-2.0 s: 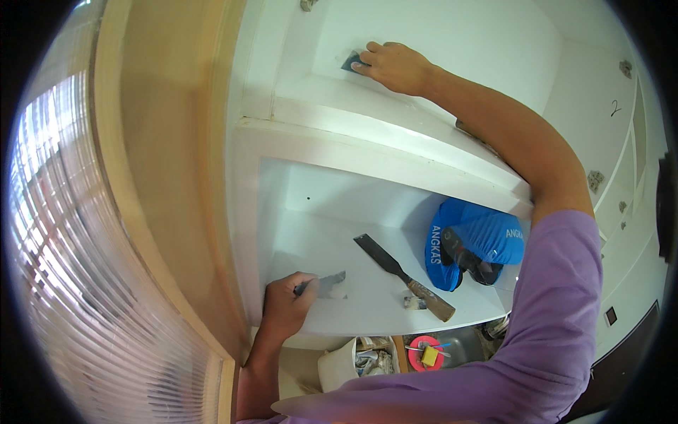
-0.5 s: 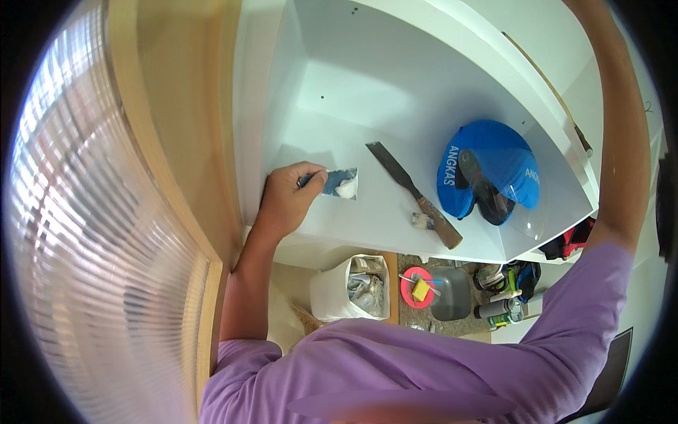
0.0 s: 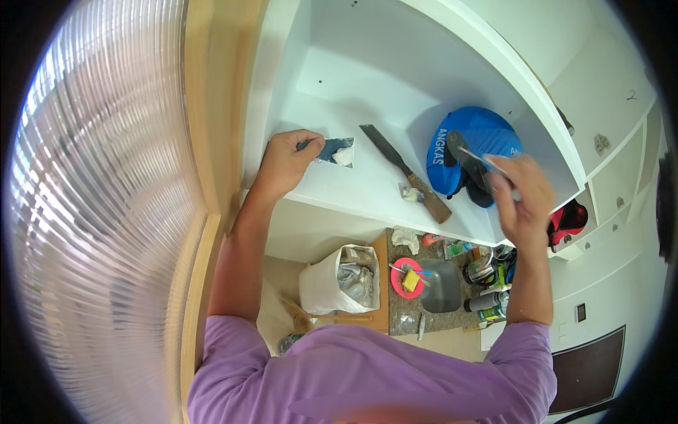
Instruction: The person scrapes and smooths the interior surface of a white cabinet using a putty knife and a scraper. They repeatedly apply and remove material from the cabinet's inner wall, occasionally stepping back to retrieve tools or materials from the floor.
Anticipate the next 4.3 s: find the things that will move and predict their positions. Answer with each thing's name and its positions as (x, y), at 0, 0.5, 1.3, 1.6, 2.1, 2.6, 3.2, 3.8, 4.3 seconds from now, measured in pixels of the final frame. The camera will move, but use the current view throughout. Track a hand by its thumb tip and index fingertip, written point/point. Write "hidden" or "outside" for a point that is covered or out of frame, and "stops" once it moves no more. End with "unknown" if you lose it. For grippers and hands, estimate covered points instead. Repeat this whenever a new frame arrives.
blue putty knife loaded with white putty: (332, 151) (336, 153) (335, 159) (330, 154) (328, 146) (330, 140) (325, 140) (324, 142) (310, 136)
small blue putty knife: (482, 161) (346, 98) (364, 67) (417, 111) (543, 236) (512, 280) (508, 276) (504, 274) (486, 314)
left hand: (321, 140)/(321, 144) (325, 143)/(325, 147) (324, 148)/(324, 150) (317, 144)/(316, 144) (300, 133)/(301, 134) (292, 123)/(296, 126) (295, 127)/(297, 131) (301, 131)/(304, 135) (264, 109)/(268, 112)
right hand: (493, 170)/(491, 155) (364, 108)/(349, 96) (363, 70)/(361, 64) (418, 114)/(417, 107) (537, 244)/(533, 233) (520, 276)/(510, 275) (513, 284)/(507, 282) (508, 280)/(502, 278) (489, 322)/(484, 320)

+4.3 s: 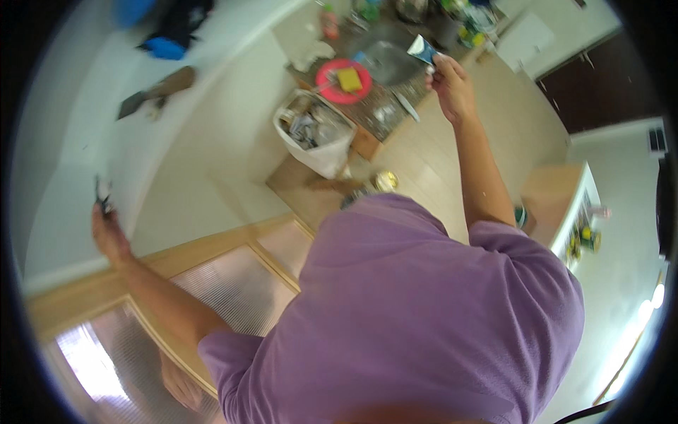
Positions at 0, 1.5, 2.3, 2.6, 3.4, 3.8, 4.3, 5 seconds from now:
blue putty knife loaded with white putty: (103, 194) (375, 131) stops
small blue putty knife: (425, 52) hidden hidden hidden (387, 120) stops
blue Angkas helmet: (164, 16) (164, 16) outside outside hidden hidden hidden hidden
left hand: (96, 207)/(100, 200) (260, 131)/(252, 122) (152, 115)/(134, 115) (156, 113)/(140, 111) (159, 108)/(149, 108) (161, 110)/(150, 111) (163, 110)/(152, 109) (172, 90)/(150, 92)
right hand: (438, 58)/(431, 60) (321, 55)/(308, 44) outside outside unknown

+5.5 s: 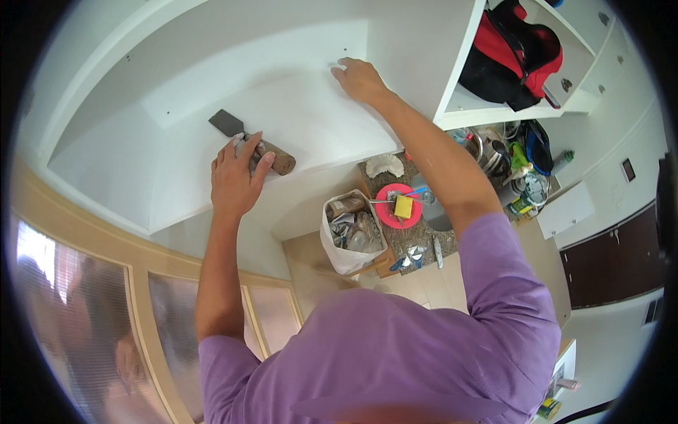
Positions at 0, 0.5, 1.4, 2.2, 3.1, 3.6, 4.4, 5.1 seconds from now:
wooden-handled chisel scraper: (250, 140) (250, 140) (250, 140) (282, 103) (297, 57) (301, 35) stops
left hand: (271, 155)/(258, 134) (272, 161)/(254, 141) (263, 152)/(251, 134) (226, 140)/(231, 128) (279, 84)/(275, 74) (286, 58)/(280, 50) (285, 52)/(280, 48) (282, 52)/(277, 48)
right hand: (334, 72)/(341, 63) (347, 55)/(354, 55) (320, 102)/(317, 109) (285, 151)/(305, 124) (313, 40)/(347, 32) (303, 16)/(338, 4) (295, 21)/outside (296, 22)/(329, 1)

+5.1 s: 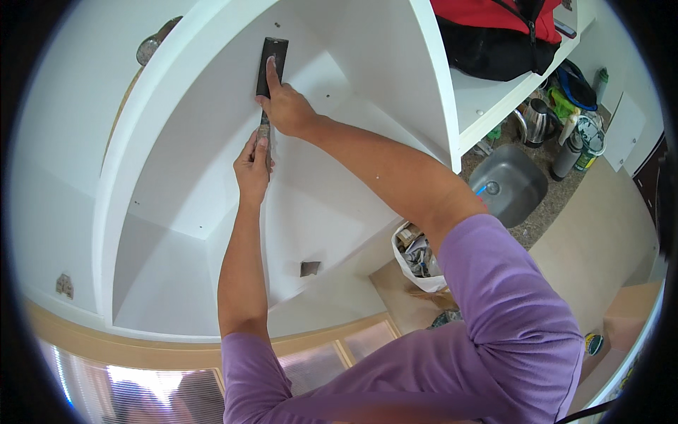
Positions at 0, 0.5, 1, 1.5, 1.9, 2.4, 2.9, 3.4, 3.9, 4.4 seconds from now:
wooden-handled chisel scraper: (267, 108) (264, 100) (270, 112) (272, 95) (267, 111) (269, 96) (264, 107) (272, 152) (280, 145) (289, 133)
left hand: (264, 136)/(261, 129) (261, 129)/(259, 122) (269, 139)/(267, 132) (271, 123)/(268, 119) (268, 134)/(266, 127) (268, 126)/(265, 123) (264, 133)/(260, 128) (258, 177)/(252, 168) (268, 165)/(262, 156) (276, 156)/(271, 147)
right hand: (258, 98)/(276, 56) (258, 100)/(273, 57) (265, 109)/(274, 69) (266, 92)/(280, 53) (261, 103)/(271, 61) (265, 91)/(277, 51) (256, 103)/(270, 64) (284, 125)/(312, 108) (295, 113)/(326, 100) (297, 102)/(326, 86)

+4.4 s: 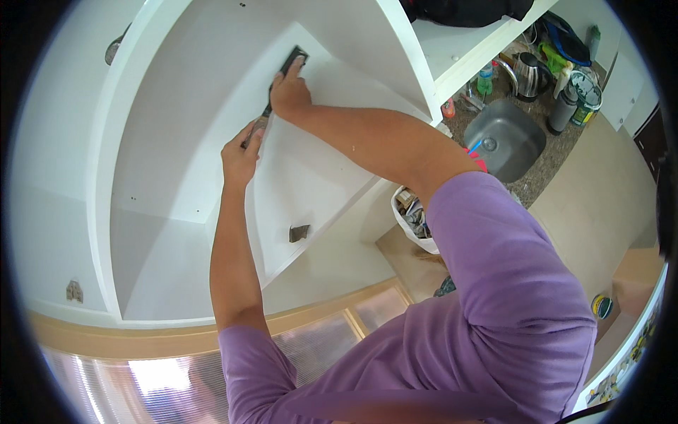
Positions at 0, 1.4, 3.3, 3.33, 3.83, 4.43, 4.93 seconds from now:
wooden-handled chisel scraper: (269, 107) (226, 153) (178, 168) (175, 169) (172, 173) (171, 173) (164, 177)
left hand: (259, 131)/(255, 124) (228, 196)/(208, 196) (230, 185)/(209, 185) (229, 186)/(207, 185) (223, 188)/(204, 187) stops
right hand: (275, 76)/(302, 57) (227, 156)/(200, 147) (184, 170)/(166, 173) (182, 173)/(164, 175) (174, 179)/(158, 178) (172, 178)/(157, 179) (167, 181)/(152, 180)

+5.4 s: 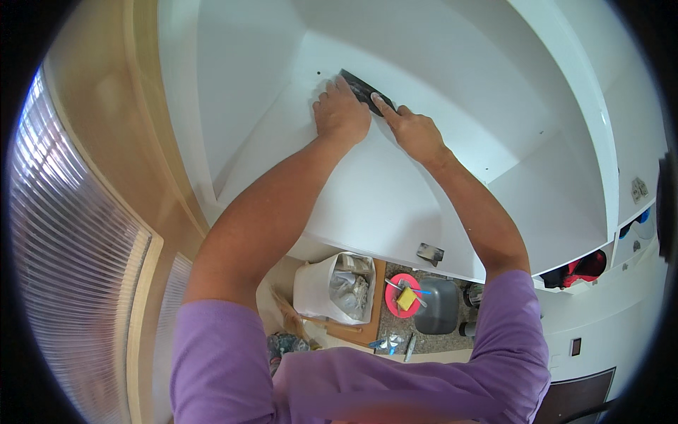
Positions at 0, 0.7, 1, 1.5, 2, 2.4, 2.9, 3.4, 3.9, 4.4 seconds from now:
wooden-handled chisel scraper: (394, 111) (375, 108) (377, 107) (371, 97) (380, 107) (376, 108) (382, 113) (369, 103) (376, 107) (444, 142)
left hand: (358, 100)/(333, 78) (349, 100)/(329, 84) (351, 98)/(331, 87) (349, 91)/(326, 73) (356, 91)/(335, 82) (354, 87)/(336, 84) (356, 91)/(342, 93) (352, 85)/(336, 88) (353, 89)/(337, 88) (335, 96)/(318, 75)
right hand: (396, 122)/(377, 95) (380, 117)/(359, 93) (378, 115)/(359, 91) (371, 107)/(352, 83) (380, 115)/(361, 93) (375, 120)/(360, 95) (379, 123)/(363, 96) (371, 112)/(356, 92) (373, 117)/(361, 97) (437, 149)/(437, 121)

